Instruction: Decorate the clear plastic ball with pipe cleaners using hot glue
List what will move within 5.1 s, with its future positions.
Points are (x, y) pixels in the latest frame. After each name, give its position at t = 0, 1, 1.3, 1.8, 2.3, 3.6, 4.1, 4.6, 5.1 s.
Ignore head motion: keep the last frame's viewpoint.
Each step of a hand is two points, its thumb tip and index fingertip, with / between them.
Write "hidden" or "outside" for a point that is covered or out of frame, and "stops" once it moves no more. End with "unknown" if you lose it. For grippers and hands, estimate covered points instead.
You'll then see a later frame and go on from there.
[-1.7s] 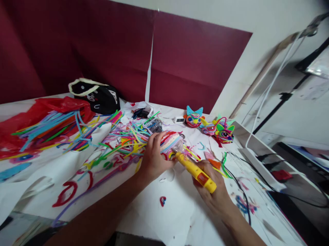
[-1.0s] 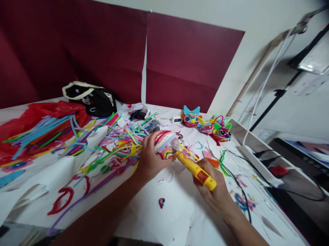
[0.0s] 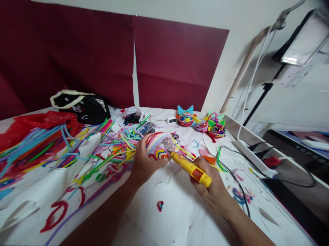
clear plastic ball decorated with pipe cleaners: (160, 147) (149, 139) (150, 139) (148, 138) (150, 140) (158, 144) stops
yellow hot glue gun: (191, 169) (176, 181) (174, 187) stops
yellow pipe cleaner: hidden (171, 148) (171, 148) (171, 148) (171, 122) (165, 149) (167, 149) (170, 148) (169, 147)
left hand: (167, 157)/(152, 135) (156, 143)/(138, 130) (156, 145)/(139, 131) (154, 142)/(137, 130) (156, 146)/(140, 131) (160, 155)/(150, 133) (162, 153)/(150, 133) (164, 157)/(151, 133) (163, 154)/(147, 131)
right hand: (192, 172)/(194, 177) (185, 187)/(178, 177) (187, 170)/(178, 164) (177, 138)/(179, 134) (173, 124)/(172, 127) (165, 150)/(173, 152) (164, 149)/(173, 152) (164, 149)/(172, 153) (162, 148)/(171, 149)

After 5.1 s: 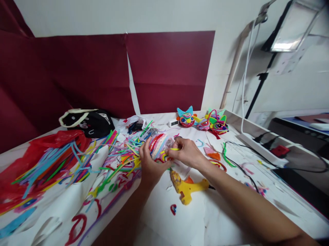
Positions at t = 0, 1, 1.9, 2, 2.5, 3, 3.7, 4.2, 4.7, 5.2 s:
yellow pipe cleaner: (174, 150) (177, 150) (166, 148) stops
left hand: (169, 157)/(151, 137) (162, 151)/(152, 139) (159, 148)/(151, 140) (159, 149)/(151, 140) (159, 148)/(151, 141) (159, 148)/(153, 142) (160, 149)/(154, 143) (160, 148)/(156, 144) unknown
right hand: (167, 151)/(176, 151) (167, 152)/(176, 143) (170, 148)/(175, 146) (170, 148)/(174, 149) (170, 150)/(174, 151) (169, 150)/(175, 152) stops

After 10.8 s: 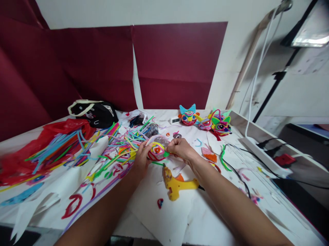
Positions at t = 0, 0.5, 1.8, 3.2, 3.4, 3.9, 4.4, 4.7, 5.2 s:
yellow pipe cleaner: (161, 145) (161, 145) (161, 145) (160, 145) (159, 146) (158, 146) (157, 147) (157, 148) (152, 145)
left hand: (153, 144)/(151, 140) (153, 144)/(152, 140) (152, 144)/(151, 140) (151, 144)/(149, 139) (151, 145)/(149, 138) (148, 144)/(145, 136) stops
right hand: (164, 149)/(170, 149) (164, 149)/(170, 148) (165, 150)/(169, 148) (163, 151)/(169, 148) (165, 152)/(168, 147) (164, 150)/(166, 142) (164, 151)/(157, 140) (163, 151)/(154, 143) (162, 150)/(150, 146)

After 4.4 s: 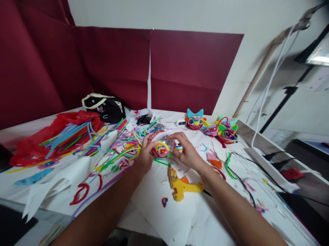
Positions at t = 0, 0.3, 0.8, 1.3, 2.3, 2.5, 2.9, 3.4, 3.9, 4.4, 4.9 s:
clear plastic ball decorated with pipe cleaners: (162, 146) (162, 146) (160, 145) (160, 144) (159, 144) (159, 143) (158, 143) (159, 140) (158, 139) (158, 139) (161, 141)
yellow hot glue gun: (179, 186) (179, 186) (179, 186) (179, 186) (179, 186) (179, 186) (179, 186) (179, 186) (177, 188) (196, 171) (187, 147)
yellow pipe cleaner: (167, 146) (166, 146) (162, 144) (159, 142) (157, 142) (157, 142) (161, 144) (176, 153) (181, 156) (177, 155) (183, 160)
right hand: (173, 150)/(167, 139) (172, 151)/(164, 142) (171, 150)/(160, 144) (169, 150)/(159, 145) (168, 150)/(160, 146) (168, 151)/(160, 145) (167, 150)/(160, 143) (190, 175)/(182, 172) (189, 191)/(177, 182) (203, 183)/(190, 175) (193, 160)/(191, 158)

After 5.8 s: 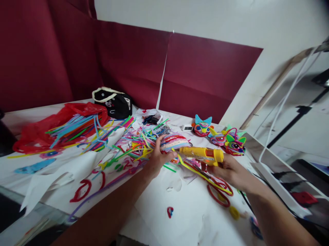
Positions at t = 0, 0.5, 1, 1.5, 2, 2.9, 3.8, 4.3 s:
yellow pipe cleaner: (195, 171) (196, 173) stops
left hand: (175, 155)/(167, 137) (179, 155)/(168, 137) (180, 157)/(169, 137) (181, 158)/(169, 137) (182, 159)/(171, 138) (181, 159)/(171, 138) stops
right hand: (204, 168)/(200, 165) (206, 169)/(209, 169) (210, 169)/(218, 171) (211, 167)/(218, 168) (210, 166)/(213, 167) (208, 161)/(212, 163) (212, 160)/(216, 164) (211, 161)/(217, 165)

